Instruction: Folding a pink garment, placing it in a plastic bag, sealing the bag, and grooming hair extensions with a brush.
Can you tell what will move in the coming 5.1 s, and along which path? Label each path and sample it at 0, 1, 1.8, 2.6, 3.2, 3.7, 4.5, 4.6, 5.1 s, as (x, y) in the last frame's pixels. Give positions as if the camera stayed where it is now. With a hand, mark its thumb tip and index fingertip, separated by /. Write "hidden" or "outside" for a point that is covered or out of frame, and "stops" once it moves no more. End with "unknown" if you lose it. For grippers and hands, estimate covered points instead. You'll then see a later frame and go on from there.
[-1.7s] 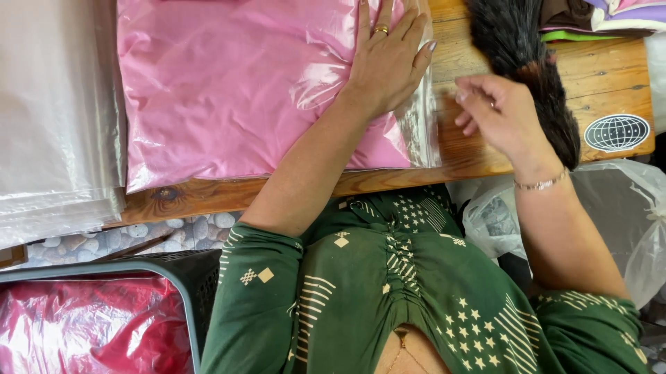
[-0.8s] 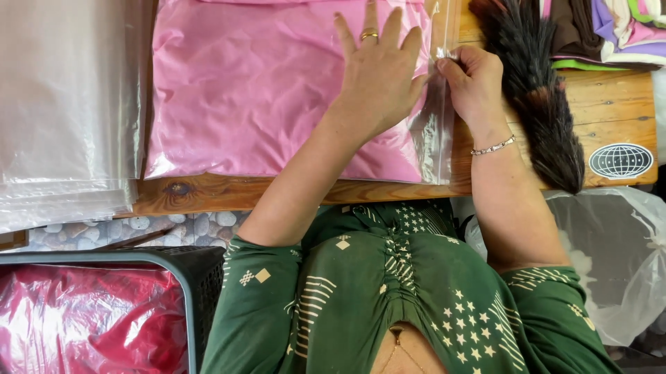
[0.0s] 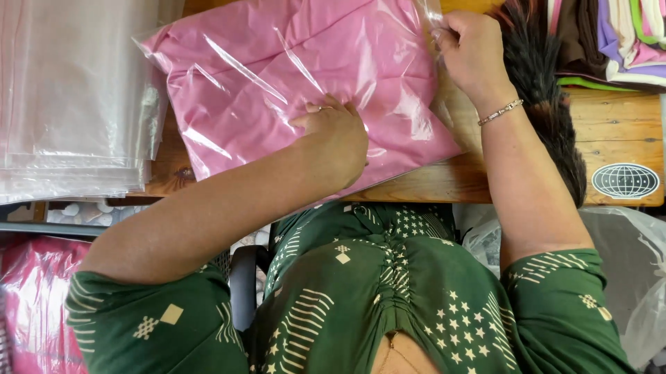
clear zip bag with pink garment: (304, 99) (320, 110) (316, 111) (316, 110) (316, 110) (319, 109) (316, 105) stops
left hand: (362, 168)/(348, 102) (397, 37)/(401, 42) (399, 40)/(403, 47) (404, 43)/(402, 48) (403, 45)/(399, 47) (407, 38)/(399, 38) (381, 20)/(382, 19) (399, 15)/(402, 10) (413, 46)/(396, 41)
right hand: (437, 32)/(444, 45) (426, 45)/(430, 45) (428, 52)/(429, 56) (424, 56)/(427, 53) (419, 60)/(426, 57) (430, 61)/(430, 59) (451, 71)/(453, 76) (448, 77)/(450, 79) (469, 83)/(468, 86)

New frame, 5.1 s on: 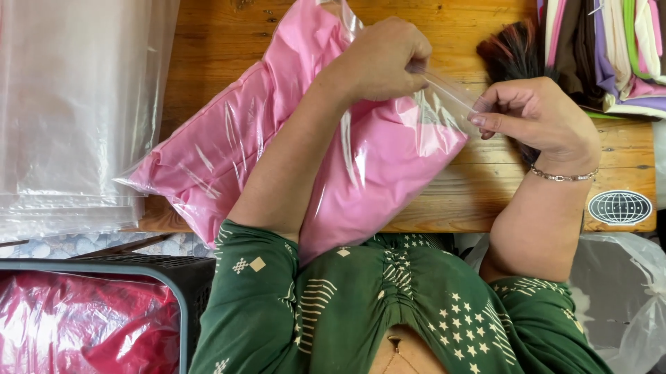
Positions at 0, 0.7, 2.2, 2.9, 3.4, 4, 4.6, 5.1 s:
left hand: (417, 81)/(400, 78) (394, 69)/(389, 75) (426, 84)/(415, 87) (436, 96)/(423, 96) (427, 95)/(430, 101) (411, 84)/(422, 95) (389, 72)/(399, 89) (391, 72)/(403, 89)
right hand: (474, 120)/(472, 121) (478, 104)/(478, 107) (457, 113)/(460, 101) (451, 108)/(456, 106) (447, 116)/(453, 99) (452, 113)/(453, 97) (453, 111)/(450, 109) (444, 103)/(443, 103)

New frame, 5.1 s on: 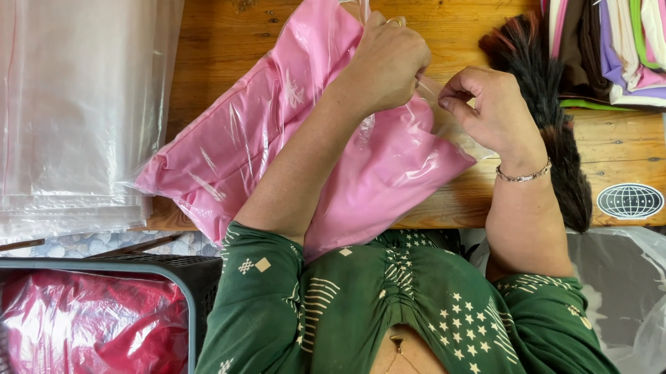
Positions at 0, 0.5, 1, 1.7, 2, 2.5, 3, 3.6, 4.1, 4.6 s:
left hand: (392, 70)/(404, 86) (402, 78)/(408, 92) (410, 84)/(408, 90) (397, 69)/(398, 76) (388, 67)/(398, 80) (382, 50)/(395, 68) (384, 57)/(393, 69) (391, 56)/(390, 60) (368, 44)/(377, 51) (373, 44)/(380, 56)
right hand: (446, 99)/(445, 99) (434, 98)/(432, 97) (429, 97)/(426, 90) (427, 89)/(426, 85) (428, 88)/(427, 85) (428, 83)/(424, 81) (424, 77)/(422, 77) (420, 69)/(416, 71) (408, 54)/(409, 60) (412, 57)/(414, 65)

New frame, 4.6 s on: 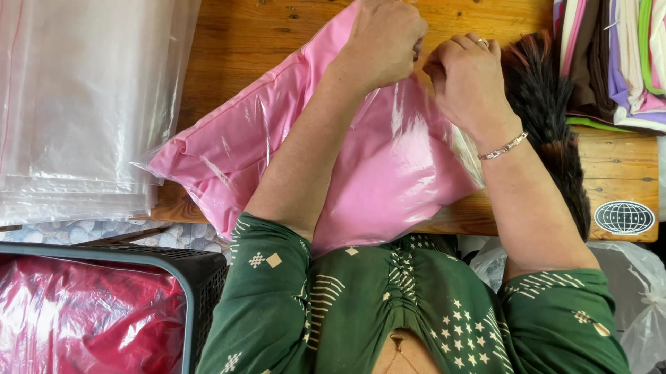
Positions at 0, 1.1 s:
right hand: (433, 65)/(433, 72) (445, 93)/(450, 106)

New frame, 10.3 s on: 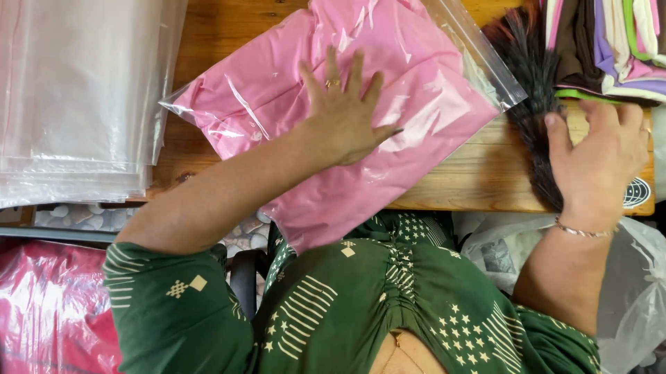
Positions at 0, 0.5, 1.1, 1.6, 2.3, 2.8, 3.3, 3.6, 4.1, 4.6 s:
clear zip bag with pink garment: (349, 109) (352, 100) (350, 94) (378, 98) (380, 103) (379, 102) (357, 98) (359, 100) stops
dark feather duster: (534, 102) (592, 71) (430, 66) (330, 126) (382, 108) (403, 119) (471, 82) (437, 103) (354, 144) (323, 90)
left hand: (408, 122)/(384, 67) (393, 97)/(393, 46) (378, 158)/(362, 100) (394, 173)/(385, 143) (336, 110)/(323, 62) (343, 108)/(317, 54) (359, 143)/(343, 79) (366, 162)/(344, 98) (366, 163)/(339, 129) (372, 173)/(360, 124)
right hand: (552, 121)/(578, 106) (596, 157)/(612, 134) (467, 101)/(458, 78) (379, 136)/(374, 114) (439, 148)/(432, 127) (471, 164)/(455, 142) (495, 154)/(489, 132) (478, 154)/(470, 138) (413, 156)/(410, 144) (392, 117)/(388, 107)

